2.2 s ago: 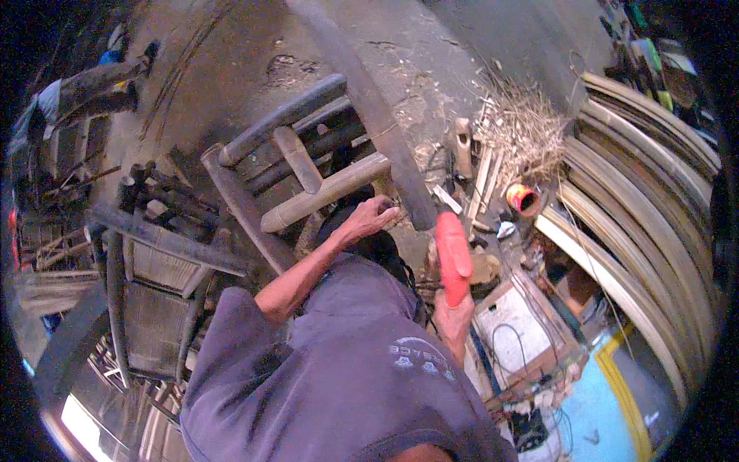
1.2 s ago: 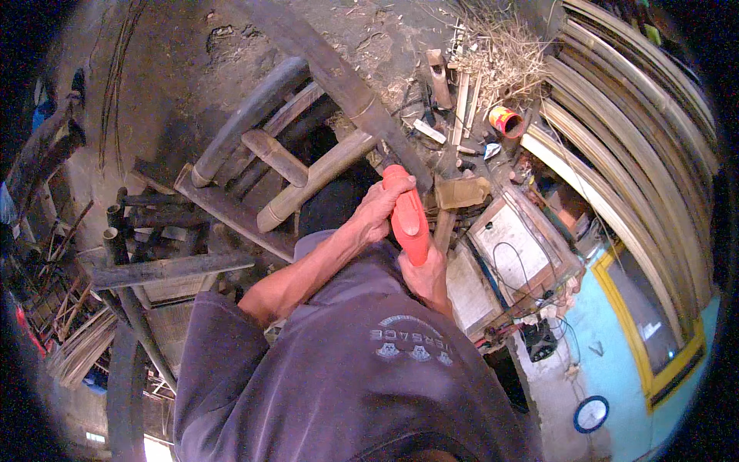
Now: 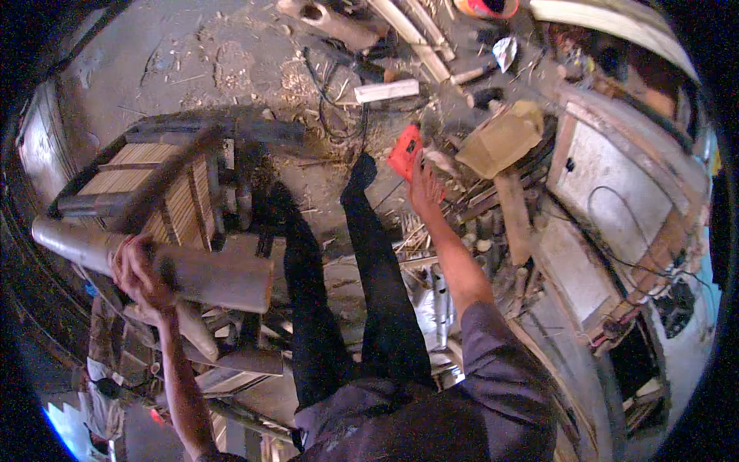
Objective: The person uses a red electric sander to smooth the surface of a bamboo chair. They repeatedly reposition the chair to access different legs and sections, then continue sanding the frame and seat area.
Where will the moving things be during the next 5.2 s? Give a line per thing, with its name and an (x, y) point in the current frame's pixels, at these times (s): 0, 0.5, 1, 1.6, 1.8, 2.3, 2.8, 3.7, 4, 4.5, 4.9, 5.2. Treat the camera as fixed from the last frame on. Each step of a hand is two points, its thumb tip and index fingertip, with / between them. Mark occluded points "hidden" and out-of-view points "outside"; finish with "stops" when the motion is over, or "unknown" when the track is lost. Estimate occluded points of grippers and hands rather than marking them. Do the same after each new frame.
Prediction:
dark bamboo chair with a pale crossbar: (173, 231) (183, 223) (167, 223) (173, 264) (173, 264) (175, 265) (188, 260) (163, 278) (194, 254) (183, 251) (162, 291) (148, 337)
wooden club mallet: (442, 164) (442, 164) (448, 165) (358, 400) (238, 388) (49, 294) (19, 186) (71, 192) (99, 189) (113, 264) (104, 346) (168, 399)
left hand: (144, 252)/(143, 240) (131, 269)/(127, 248) (132, 262)/(128, 243) (410, 393)/(399, 327) (320, 396)/(322, 349) (122, 251)/(99, 259) (141, 250)/(122, 242) (125, 258)/(98, 256) (231, 273)/(199, 250) (228, 274)/(197, 250) (164, 298)/(170, 272) (194, 371)/(198, 359)
right hand: (411, 184)/(423, 151) (408, 170)/(419, 151) (420, 164)/(442, 150) (357, 419)/(365, 321) (324, 410)/(336, 337) (106, 325)/(97, 273) (30, 187)/(24, 154) (105, 202)/(84, 128) (164, 208)/(143, 128) (202, 267)/(177, 191) (165, 353)/(139, 306) (175, 359)/(151, 330)

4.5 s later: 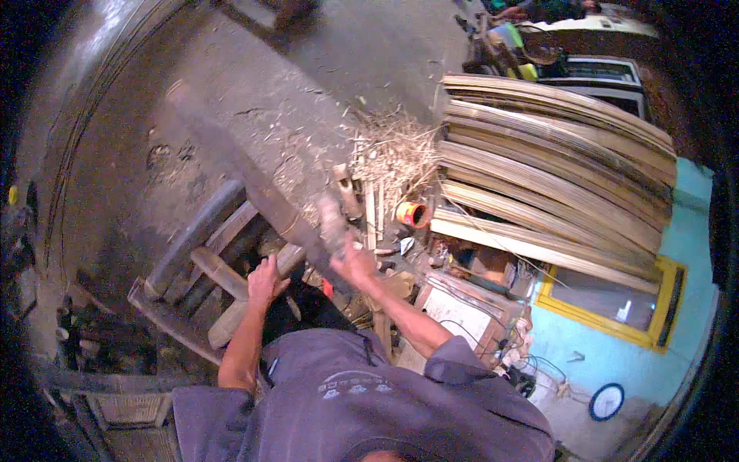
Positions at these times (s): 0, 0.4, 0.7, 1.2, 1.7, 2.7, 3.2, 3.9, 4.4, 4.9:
red electric drill-like power tool: (327, 286) (327, 286) (327, 286) (327, 286) (327, 286) (327, 286) (327, 286) (328, 279) (344, 288) (377, 323)
dark bamboo chair with a pale crossbar: (237, 254) (220, 266) (216, 285) (226, 246) (227, 252) (229, 263) (252, 242) (249, 240) (245, 227) (215, 253)
wooden club mallet: (335, 228) (273, 251) (203, 351) (206, 401) (144, 346) (386, 294) (347, 323) (337, 301) (337, 301) hidden
left hand: (288, 283)/(274, 259) (267, 267)/(274, 256) (242, 335)/(240, 330) (205, 372)/(208, 371) (145, 318)/(147, 318) (328, 279)/(321, 270) (335, 254)/(325, 249) (335, 262)/(317, 257) (340, 264)/(335, 259) (353, 263)/(343, 256)
right hand: (333, 261)/(352, 230) (293, 290)/(310, 253) (284, 301)/(277, 274) (311, 238)/(320, 208) (310, 248)/(321, 216) (345, 310)/(364, 301) (310, 330)/(318, 333) (308, 294)/(325, 290) (332, 306)/(341, 296) (365, 347)/(373, 328)

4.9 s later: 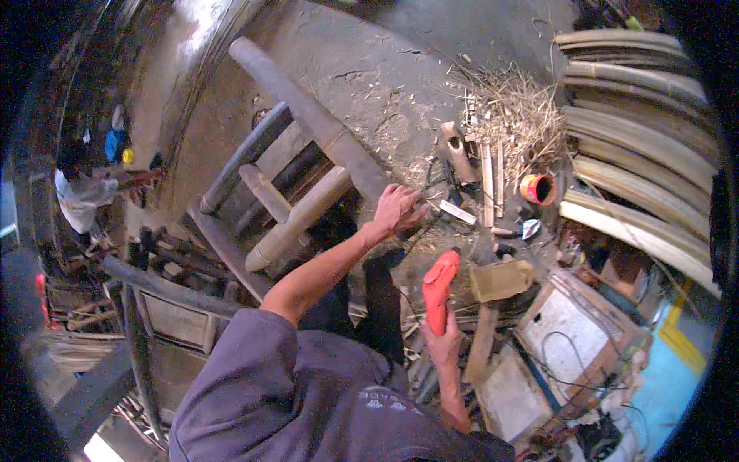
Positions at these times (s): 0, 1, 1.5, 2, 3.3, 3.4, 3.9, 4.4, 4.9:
red electric drill-like power tool: (439, 288) (353, 231) (349, 197) (356, 192) (349, 178) (354, 183) (358, 179) (334, 100) (328, 87)
left hand: (428, 206)/(421, 198) (372, 198)/(387, 215) (371, 178)/(384, 193) (377, 177)/(389, 191) (365, 163)/(377, 174) (366, 162)/(378, 173) (361, 154)/(377, 163) (306, 81)/(320, 86) (305, 76)/(319, 81)
right hand: (423, 324)/(445, 303) (372, 283)/(396, 235) (375, 256)/(389, 217) (379, 249)/(395, 215) (368, 224)/(380, 193) (370, 220)/(380, 189) (366, 212)/(371, 189) (334, 126)/(336, 119) (326, 106)/(329, 100)

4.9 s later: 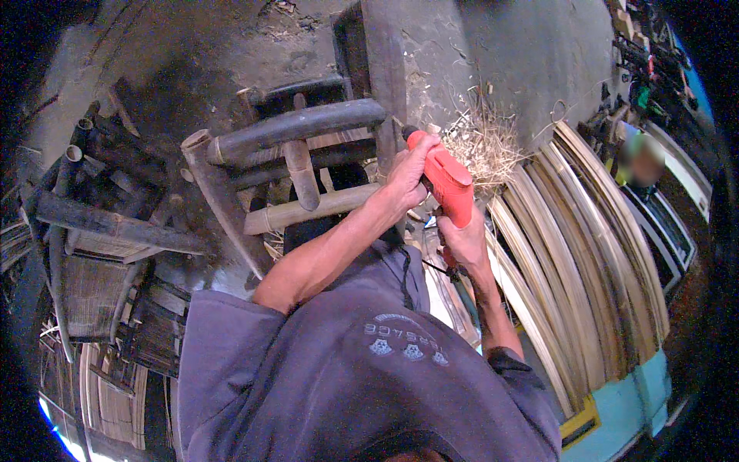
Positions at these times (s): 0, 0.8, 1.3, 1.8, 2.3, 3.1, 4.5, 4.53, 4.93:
red electric drill-like power tool: (446, 177) (449, 174) (449, 165) (447, 164) (433, 145) (272, 223) (222, 204) (220, 203) (215, 200)
left hand: (433, 135)/(436, 143) (432, 130)/(437, 138) (428, 121)/(435, 131) (424, 120)/(432, 131) (412, 105)/(420, 111) (240, 193)/(261, 187) (192, 181)/(218, 168) stops
right hand: (444, 216)/(446, 206) (448, 212)/(450, 187) (449, 203)/(451, 184) (448, 200)/(450, 179) (438, 182)/(436, 162) (293, 251)/(276, 214) (236, 238)/(222, 180) (235, 238)/(221, 180) (228, 237)/(214, 174)

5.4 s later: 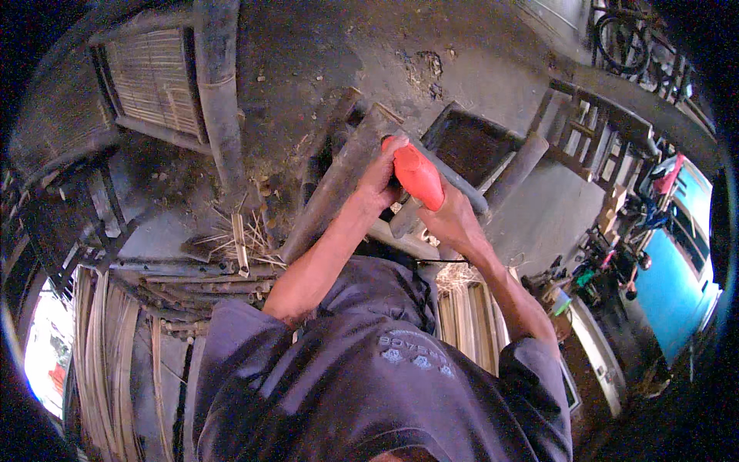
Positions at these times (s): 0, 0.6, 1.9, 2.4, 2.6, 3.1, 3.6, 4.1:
red electric drill-like power tool: (416, 174) (419, 247) (359, 279) (356, 280) (355, 277) (352, 275) (345, 266) (400, 289)
left hand: (403, 137)/(413, 145) (406, 208)/(418, 215) (353, 247)/(358, 250) (350, 248)/(357, 252) (347, 243)/(355, 248) (344, 240)/(352, 245) (339, 232)/(346, 237) (371, 251)/(380, 253)
right hand: (426, 208)/(428, 175) (424, 290)/(439, 237) (366, 310)/(379, 264) (367, 312)/(376, 267) (366, 312)/(375, 262) (360, 304)/(371, 260) (357, 300)/(366, 255) (394, 328)/(424, 295)

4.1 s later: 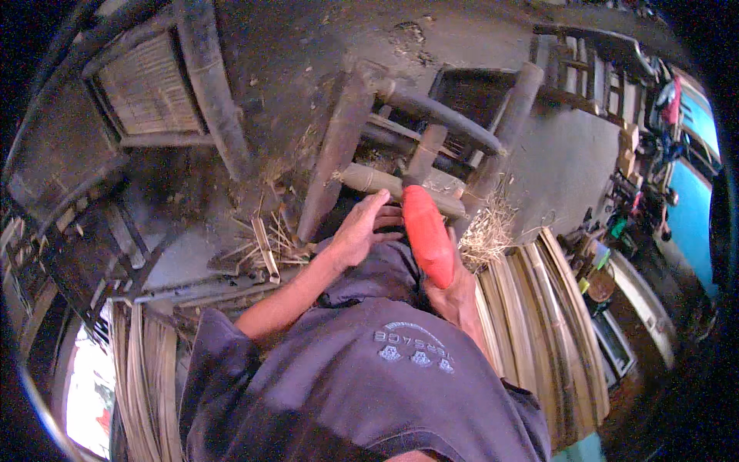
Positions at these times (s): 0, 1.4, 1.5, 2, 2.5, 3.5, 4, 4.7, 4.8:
red electric drill-like power tool: (426, 234) (391, 262) (393, 253) (380, 245) stops
dark bamboo chair with a pale crossbar: (421, 144) (451, 174) (449, 171) (443, 174) (442, 174) (423, 129) (398, 140) (416, 159) (412, 143)
left hand: (385, 194)/(397, 200) (460, 204)/(475, 188) (460, 205)/(473, 187) (465, 212)/(472, 197) (455, 208)/(468, 196) (312, 187)/(281, 169) (312, 212)/(281, 206) (378, 127)/(363, 121) (420, 104)/(396, 92)
right hand: (428, 278)/(454, 234) (371, 264)/(390, 265) (373, 255)/(392, 257) (361, 249)/(375, 247) (442, 235)/(427, 220) (474, 211)/(457, 204) (472, 204)/(459, 194) (405, 228)/(427, 207) (398, 232)/(421, 211)

